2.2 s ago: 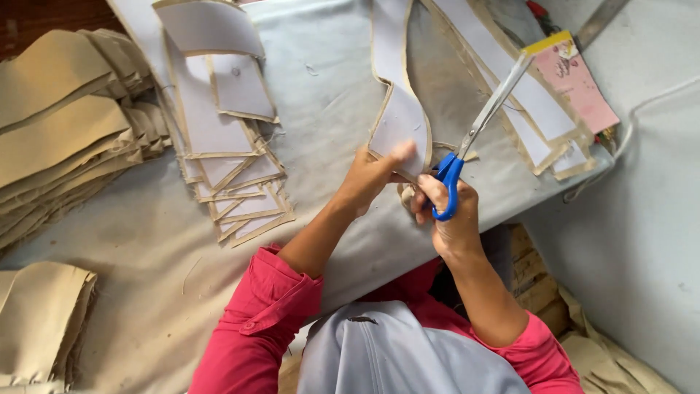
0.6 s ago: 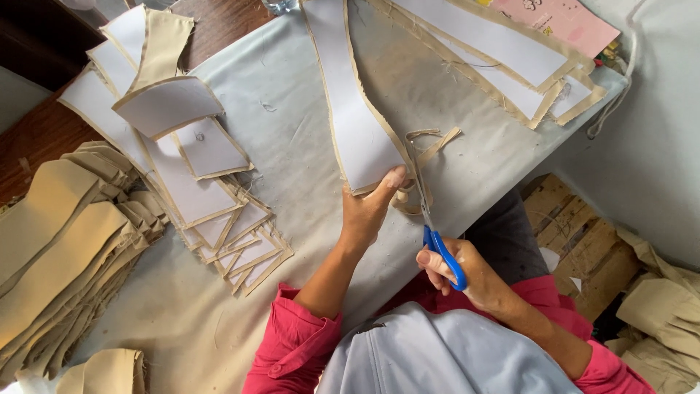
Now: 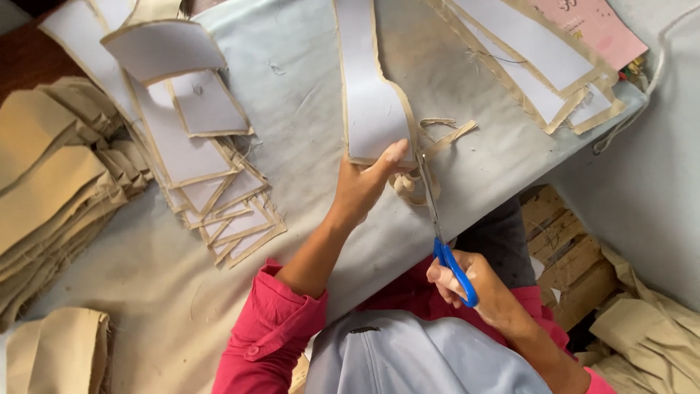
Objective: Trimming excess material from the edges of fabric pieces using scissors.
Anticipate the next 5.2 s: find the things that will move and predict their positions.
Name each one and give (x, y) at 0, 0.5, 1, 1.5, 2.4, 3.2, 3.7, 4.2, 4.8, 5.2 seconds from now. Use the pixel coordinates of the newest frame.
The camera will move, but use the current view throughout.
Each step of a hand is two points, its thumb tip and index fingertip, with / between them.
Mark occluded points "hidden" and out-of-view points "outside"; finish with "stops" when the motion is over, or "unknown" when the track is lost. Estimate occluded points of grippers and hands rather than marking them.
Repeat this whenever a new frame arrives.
blue-handled scissors: (436, 228) (431, 235) (432, 233) (512, 136) (511, 86) (501, 86) (567, 164) (645, 202) (686, 234) (619, 228)
white and beige collar piece: (363, 72) (362, 69) (362, 68) (358, 67) (365, 62) (258, 70) (185, 75) stops
white and beige collar piece: (514, 27) (514, 27) (514, 27) (514, 27) (514, 27) (514, 27) (514, 27) (514, 27) outside (470, 82)
left hand: (406, 145)/(406, 139) (399, 141)/(401, 135) (397, 139)/(402, 139) (372, 138)/(365, 125) (396, 165)/(387, 166) unknown
right hand: (426, 270)/(436, 285) (422, 273)/(444, 293) (422, 272)/(443, 289) (492, 182)/(483, 194) (486, 123)/(478, 128) (473, 117)/(476, 130) (538, 165)/(536, 178) (600, 221)/(583, 234) (641, 245)/(624, 256) (579, 250)/(570, 269)

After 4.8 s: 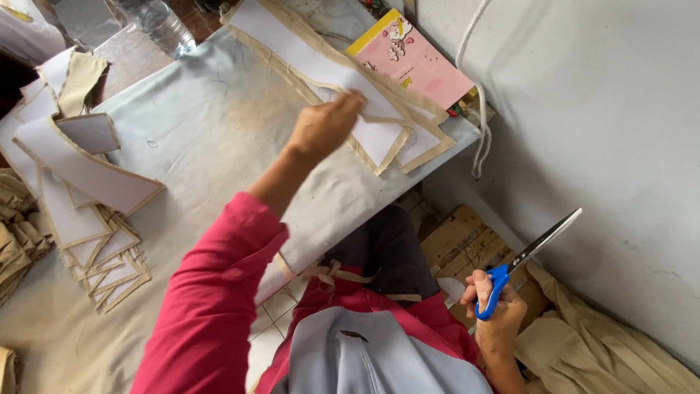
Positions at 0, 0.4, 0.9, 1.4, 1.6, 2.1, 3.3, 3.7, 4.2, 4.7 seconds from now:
blue-handled scissors: (517, 260) (451, 257) (308, 267) (278, 226) (281, 225) (277, 233) (285, 233) (278, 236) (278, 232) (276, 217)
white and beige collar piece: (306, 60) (238, 147) outside (181, 241) (190, 235) (146, 256) (144, 261) (158, 255) (167, 252) (175, 251)
left hand: (355, 110)/(358, 111) (200, 226)/(203, 214) (104, 251)/(96, 246) (214, 176)/(244, 159) (218, 183)/(250, 164) (179, 199)/(218, 171) (185, 194)/(227, 185) (200, 193)/(245, 184) (225, 198)/(261, 193) (224, 198)/(256, 189)
right hand: (477, 273)/(468, 284) (418, 280)/(415, 299) (305, 317)/(310, 314) (268, 267)/(279, 274) (270, 265)/(282, 272) (265, 269)/(276, 287) (271, 270)/(283, 285) (263, 268)/(275, 287) (261, 265)/(273, 284) (263, 250)/(273, 270)

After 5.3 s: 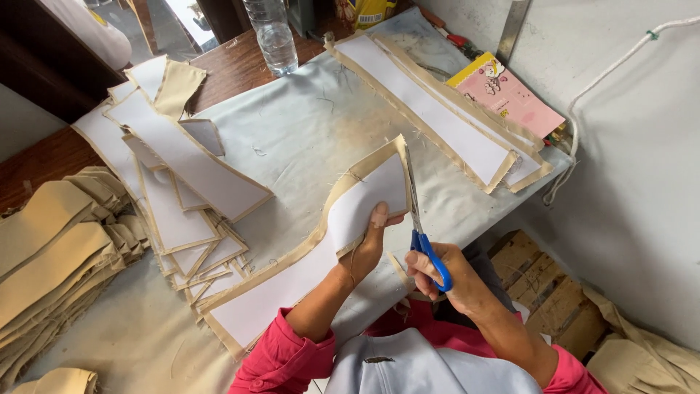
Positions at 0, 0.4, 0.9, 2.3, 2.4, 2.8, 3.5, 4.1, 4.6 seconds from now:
blue-handled scissors: (417, 222) (422, 220) (429, 217) (439, 264) (451, 257) (460, 268) (447, 282) (421, 271) (417, 270)
white and beige collar piece: (326, 250) (324, 253) (325, 252) (305, 175) (295, 187) (268, 23) (335, 133) (333, 150) (337, 154)
left hand: (384, 207)/(397, 197) (393, 211)/(404, 201) (401, 227)/(392, 205) (305, 200)/(318, 179) (275, 201)/(279, 170) (265, 21)/(258, 8) (343, 208)/(349, 197) (355, 213)/(364, 206) (357, 212)/(365, 205)
right hand: (405, 253)/(409, 275) (410, 249)/(412, 271) (421, 247)/(423, 272) (436, 297)/(430, 311) (450, 294)/(440, 309) (452, 306)/(448, 314) (434, 329)/(446, 333) (416, 309)/(419, 316) (415, 305)/(418, 316)

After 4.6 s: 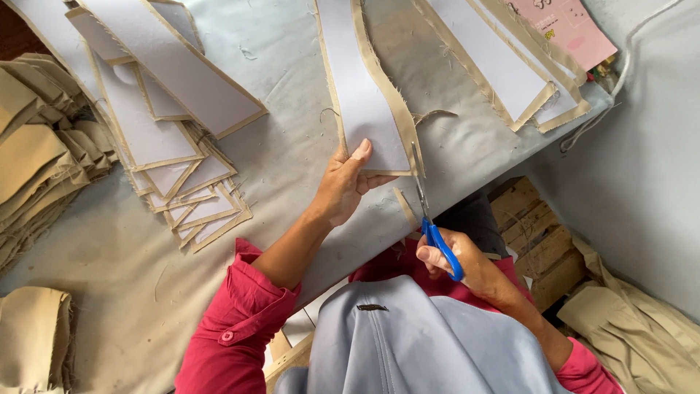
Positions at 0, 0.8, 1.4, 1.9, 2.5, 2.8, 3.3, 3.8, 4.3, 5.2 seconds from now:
white and beige collar piece: (350, 63) (347, 56) (356, 64) (357, 66) (374, 93) (374, 93) (371, 97) (378, 112) (378, 113) (381, 121)
left hand: (367, 140)/(377, 133) (368, 140)/(376, 133) (389, 170)/(367, 107) (389, 166)/(365, 107) (395, 181)/(377, 116) (395, 180)/(374, 115) (387, 167)/(385, 130) (395, 189)/(394, 128) (395, 188)/(393, 127) (390, 182)/(393, 130)
right hand: (419, 247)/(420, 257) (418, 248)/(429, 268) (423, 249)/(430, 268) (423, 249)/(432, 269) (424, 244)/(427, 264) (422, 244)/(428, 266) (420, 248)/(426, 268) (421, 247)/(424, 267) (418, 246)/(423, 268) (421, 247)/(419, 270)

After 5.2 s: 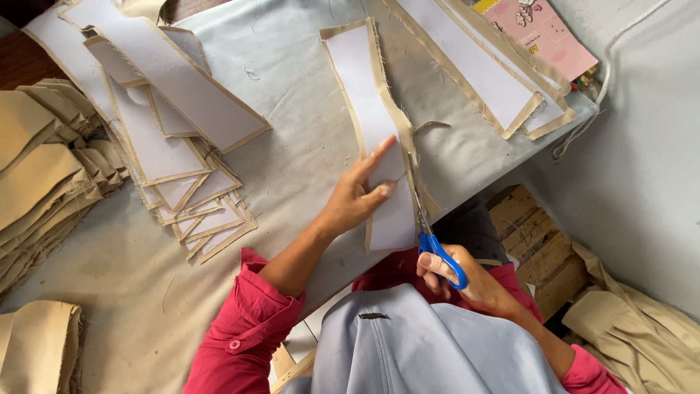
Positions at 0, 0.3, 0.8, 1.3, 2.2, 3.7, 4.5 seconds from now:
white and beige collar piece: (377, 131) (386, 141) (385, 140) (392, 168) (391, 167) (397, 195) (392, 205)
left hand: (388, 189)/(389, 140) (398, 197)/(401, 146) (399, 196)/(401, 143) (399, 204)/(398, 140) (399, 188)/(395, 139) (401, 203)/(395, 137) (394, 180)/(392, 139)

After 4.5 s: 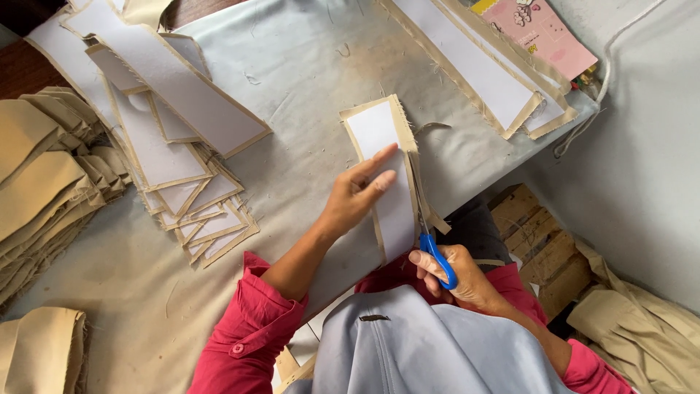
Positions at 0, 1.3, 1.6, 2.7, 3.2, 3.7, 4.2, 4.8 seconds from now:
blue-handled scissors: (423, 224) (423, 222) (424, 220) (433, 215) (432, 216) (409, 170) (398, 158) (401, 156)
white and beige collar piece: (394, 208) (398, 217) (400, 222) (406, 236) (404, 236) (382, 213) (373, 202) (374, 205)
left hand: (395, 183)/(392, 142) (396, 191)/(401, 152) (401, 196)/(401, 138) (409, 214)/(419, 159) (408, 215)/(417, 159) (388, 192)/(387, 131) (376, 181)/(372, 122) (376, 184)/(376, 124)
right hand: (412, 251)/(419, 277) (410, 248)/(412, 271) (414, 242)/(411, 267) (420, 236)/(413, 260) (416, 238)/(413, 265) (397, 195)/(393, 223) (386, 184)/(388, 212) (388, 180)/(390, 210)

